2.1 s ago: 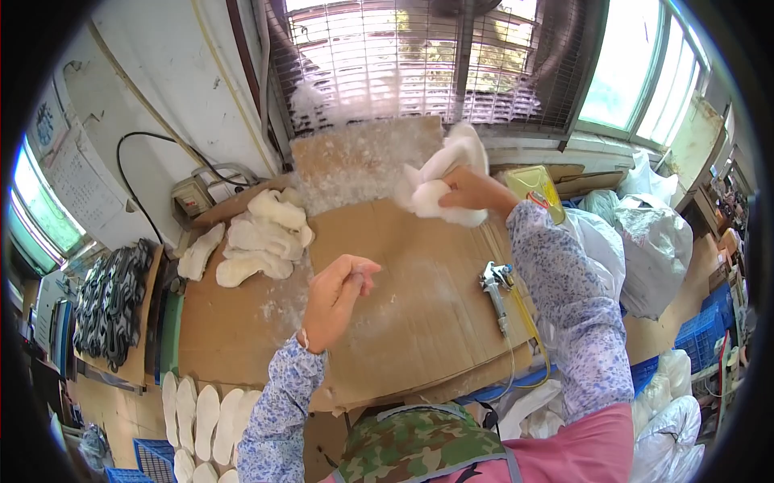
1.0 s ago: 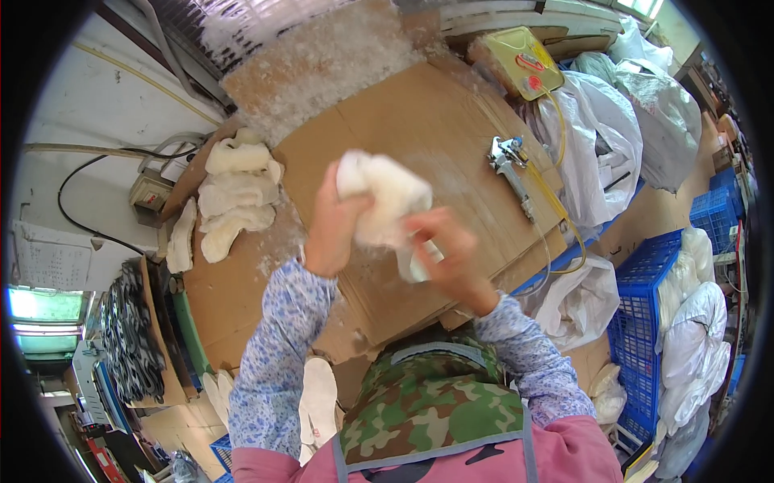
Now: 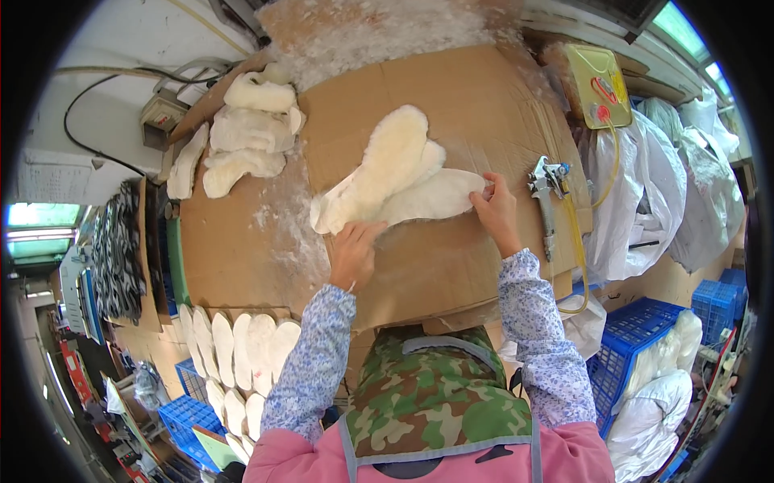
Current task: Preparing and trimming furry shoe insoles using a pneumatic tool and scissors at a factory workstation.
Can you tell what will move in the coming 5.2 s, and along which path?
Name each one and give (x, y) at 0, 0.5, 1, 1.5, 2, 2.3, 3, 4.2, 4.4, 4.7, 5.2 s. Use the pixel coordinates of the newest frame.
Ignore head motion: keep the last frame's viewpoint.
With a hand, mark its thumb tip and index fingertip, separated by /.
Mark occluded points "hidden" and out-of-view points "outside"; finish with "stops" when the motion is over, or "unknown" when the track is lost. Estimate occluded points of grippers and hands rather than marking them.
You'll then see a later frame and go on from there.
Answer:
white furry insole: (423, 199) (454, 253) (447, 252) stops
metal pneumatic spray gun: (545, 196) (545, 196) (545, 196) (545, 196) (545, 196) (545, 196) (545, 196) (418, 323) (420, 322) (410, 331) (411, 334)
left hand: (362, 244)/(375, 223) (375, 256)/(377, 234) (378, 273)/(372, 251) (376, 286)/(367, 264) (380, 284)/(368, 263) (382, 284)/(374, 262) (375, 288)/(367, 266) (381, 288)/(374, 267) stops
right hand: (477, 192)/(488, 177) (522, 269)/(529, 253) (519, 239)/(525, 217) (507, 231)/(507, 218) (404, 271)/(404, 264) (493, 138)/(504, 132) (553, 228)/(572, 212) (449, 347)/(435, 315) (452, 350)/(436, 316) (446, 356)/(428, 324) (446, 358)/(429, 329)

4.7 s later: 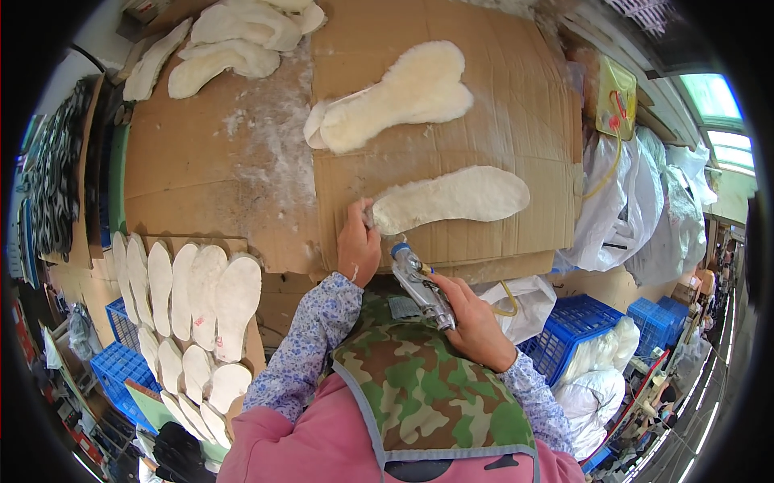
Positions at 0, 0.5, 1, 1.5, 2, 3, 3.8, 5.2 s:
white furry insole: (450, 198) (449, 198) (449, 199) (449, 198) (449, 198) (449, 200) (450, 201) (287, 363)
metal pneumatic spray gun: (420, 283) (422, 286) (425, 281) (445, 269) (474, 257) (544, 246) (500, 262) (548, 185)
left hand: (371, 229)/(367, 203) (369, 229)/(366, 205) (371, 230)/(367, 207) (371, 230)/(369, 206) (369, 232)/(367, 207) (367, 232)/(362, 208) (366, 232)/(354, 198) (258, 464)/(228, 426)
right hand: (447, 317)/(437, 278) (449, 318)/(438, 283) (452, 317)/(441, 279) (467, 311)/(460, 271) (478, 285)/(486, 266) (535, 270)/(543, 260) (499, 291)/(508, 273) (342, 278)/(333, 281)

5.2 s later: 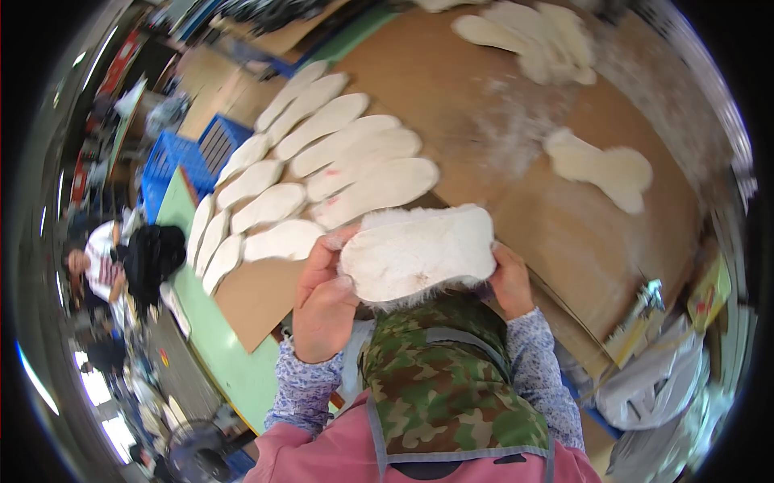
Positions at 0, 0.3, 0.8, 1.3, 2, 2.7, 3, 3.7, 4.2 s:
white furry insole: (417, 254) (284, 268) (232, 287) stops
white furry insole: (601, 171) (601, 171) (601, 171) (601, 171) (601, 171) (601, 171) (616, 171) (657, 211) (592, 267)
left hand: (344, 283)/(355, 228) (228, 302)/(227, 278) (222, 312)/(207, 297) (220, 313)/(214, 307) (217, 325)/(219, 326) (494, 209)/(494, 214) (546, 175)/(559, 150) (656, 164)/(674, 146) (544, 227)/(550, 216)
right hand: (495, 246)/(484, 243) (360, 241)/(356, 239) (269, 265)/(272, 265) (295, 264)/(294, 274) (347, 285)/(348, 290) (594, 232)/(603, 222) (587, 172)/(585, 156) (667, 211)/(660, 201) (625, 288)/(631, 281)

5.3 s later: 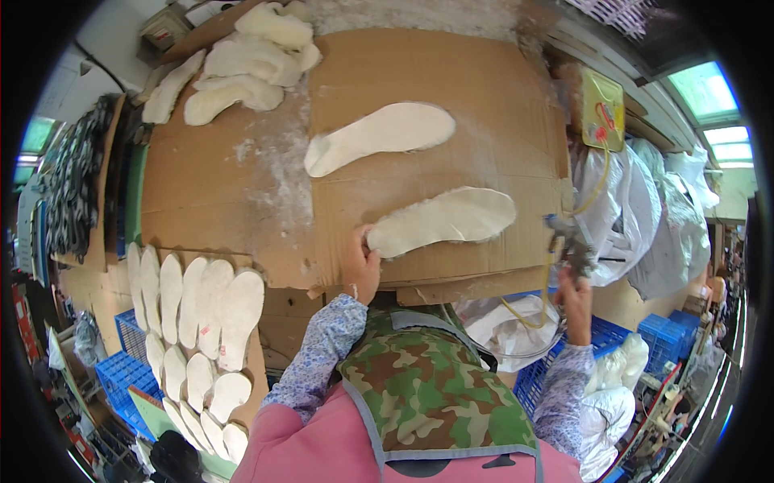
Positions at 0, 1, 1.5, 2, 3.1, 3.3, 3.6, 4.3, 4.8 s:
metal pneumatic spray gun: (570, 248) (415, 292) (440, 281) (470, 270) (525, 253) (520, 254) (513, 255) (512, 258) (497, 269)
right hand: (560, 270)/(558, 272) (451, 324)/(433, 291) (465, 317)/(458, 284) (484, 310)/(485, 275) (524, 284)/(532, 265) unknown

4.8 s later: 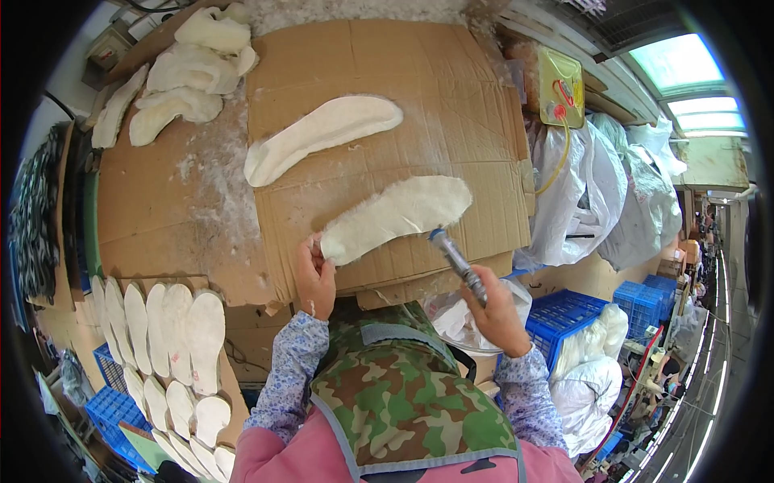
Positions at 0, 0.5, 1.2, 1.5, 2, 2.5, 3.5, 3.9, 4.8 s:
white furry insole: (395, 216) (403, 214) (250, 415) (247, 447) (261, 468) stops
metal pneumatic spray gun: (457, 263) (529, 220) (499, 187) stops
left hand: (328, 262)/(319, 237) (339, 256)/(315, 222) (241, 475)/(185, 431) outside outside outside (223, 457)/(225, 457) (196, 434)/(206, 412) (277, 323)/(300, 260)
right hand: (465, 292)/(470, 273) (519, 253)/(521, 236) (384, 264)/(374, 244) (269, 370)/(269, 373) (252, 448)/(255, 446) (249, 436)/(253, 437) (285, 373)/(295, 377) (237, 417)/(218, 408) (317, 225)/(324, 222)

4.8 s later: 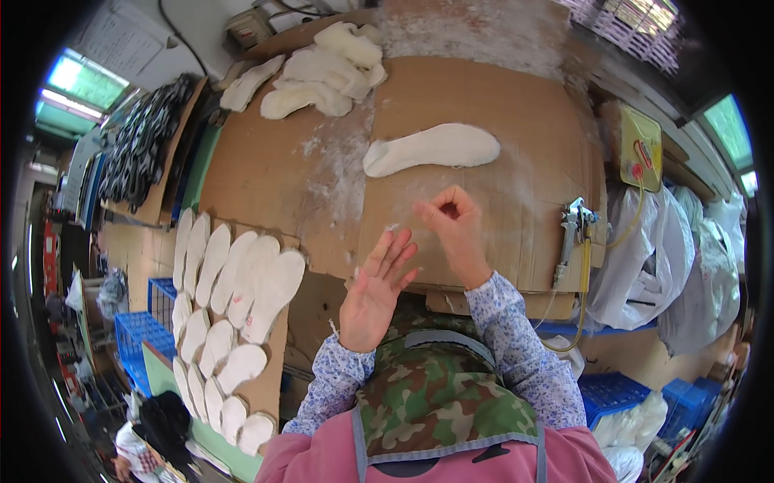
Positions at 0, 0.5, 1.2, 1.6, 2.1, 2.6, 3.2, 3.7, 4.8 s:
white furry insole: (432, 147) (432, 147) (438, 158) (479, 222) (476, 226) (476, 224) (471, 224) stops
metal pneumatic spray gun: (572, 233) (572, 233) (572, 233) (572, 233) (572, 233) (573, 225) (608, 248) (471, 274) (439, 283)
left hand: (360, 265)/(393, 230) (378, 204)/(373, 173) (372, 163)/(372, 148) (409, 218)/(413, 201) (402, 235)/(411, 216) (399, 238)/(410, 218) (398, 234)/(402, 214) (405, 245)/(409, 221) (406, 246)/(407, 222)
right hand: (414, 209)/(419, 210) (487, 173)/(490, 183) (505, 165)/(503, 166) (546, 250)/(558, 238) (556, 248)/(565, 229) (558, 234)/(582, 223) (601, 260)/(603, 258) (480, 306)/(486, 263) (462, 311)/(453, 273)

